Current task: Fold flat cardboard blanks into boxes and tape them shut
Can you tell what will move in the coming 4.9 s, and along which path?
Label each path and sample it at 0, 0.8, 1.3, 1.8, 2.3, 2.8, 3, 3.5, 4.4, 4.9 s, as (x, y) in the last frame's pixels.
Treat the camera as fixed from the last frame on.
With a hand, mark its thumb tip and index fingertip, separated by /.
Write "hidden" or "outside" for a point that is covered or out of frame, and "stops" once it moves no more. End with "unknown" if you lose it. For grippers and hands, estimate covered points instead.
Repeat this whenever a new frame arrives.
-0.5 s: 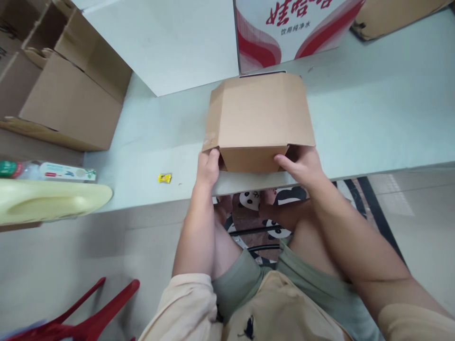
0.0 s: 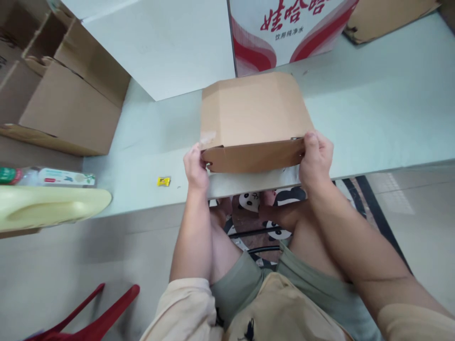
small brown cardboard box: (255, 121) (230, 146) (240, 130) (308, 115) outside (370, 20) stops
white utility knife: hidden hidden hidden hidden (272, 138) (272, 138) (269, 142) (194, 117) (59, 107) (153, 123)
small brown cardboard box: (70, 93) (70, 93) (70, 93) (70, 93) (70, 93) (70, 93) (70, 93) (70, 93) (68, 125) (133, 134)
left hand: (198, 143)/(207, 150) (193, 149)/(190, 149) (176, 133)/(194, 133) (170, 137)/(189, 133) (172, 134)/(184, 134) (161, 137)/(175, 140) (160, 143)/(170, 144) (142, 157)/(143, 157) (143, 160)/(141, 168) (133, 159)/(139, 159)
right hand: (309, 130)/(303, 147) (310, 129)/(300, 128) (298, 135)/(291, 138) (359, 142)/(363, 152) outside (302, 141)/(303, 132) (262, 146)/(264, 142) (205, 128)/(208, 122) (101, 122)/(104, 123) unknown

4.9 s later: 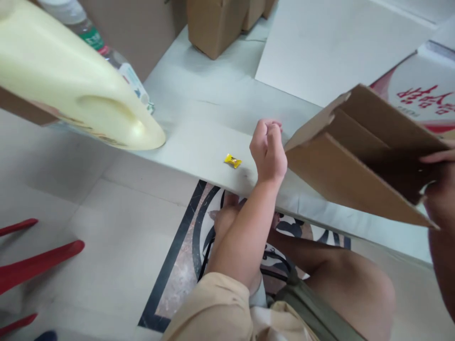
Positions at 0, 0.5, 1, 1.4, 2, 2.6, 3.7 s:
white utility knife: (346, 110) outside outside outside outside outside outside
small brown cardboard box: (287, 108) (389, 197) (327, 177) (320, 182) (331, 190) (330, 185) (332, 184)
left hand: (270, 124)/(284, 130) (373, 166)/(368, 155) (358, 157)/(350, 148) (356, 177)/(356, 128) (382, 183)/(363, 167) (360, 172)/(349, 159) (351, 169)/(363, 163)

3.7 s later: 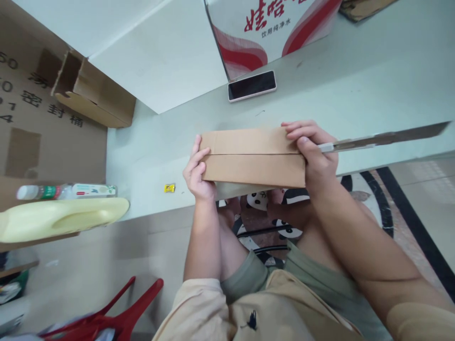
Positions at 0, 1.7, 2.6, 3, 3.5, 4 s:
white utility knife: (377, 140) (340, 136) (320, 107) (428, 124) (281, 182) (272, 186)
small brown cardboard box: (252, 156) (241, 129) (241, 147) (250, 151) stops
left hand: (203, 163)/(210, 151) (227, 157)/(230, 163) (223, 169)/(230, 144) (236, 175)/(241, 149) stops
right hand: (299, 138)/(287, 142) (287, 155)/(267, 140) (311, 136)/(314, 119) (279, 200)/(331, 154) (306, 243)/(256, 179) (297, 245)/(249, 191)

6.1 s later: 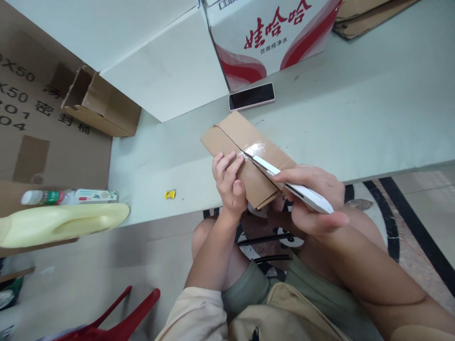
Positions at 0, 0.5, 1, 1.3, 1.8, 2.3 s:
white utility knife: hidden (284, 181) (329, 196) (334, 129) (299, 132) (316, 128)
small brown cardboard box: (247, 159) (247, 157) (249, 158) (244, 157) (244, 144) (252, 137)
left hand: (237, 182)/(245, 157) (237, 181)/(244, 158) (236, 181)/(243, 158) (225, 178)/(232, 158) (202, 181)/(219, 163) (234, 178)/(227, 161)

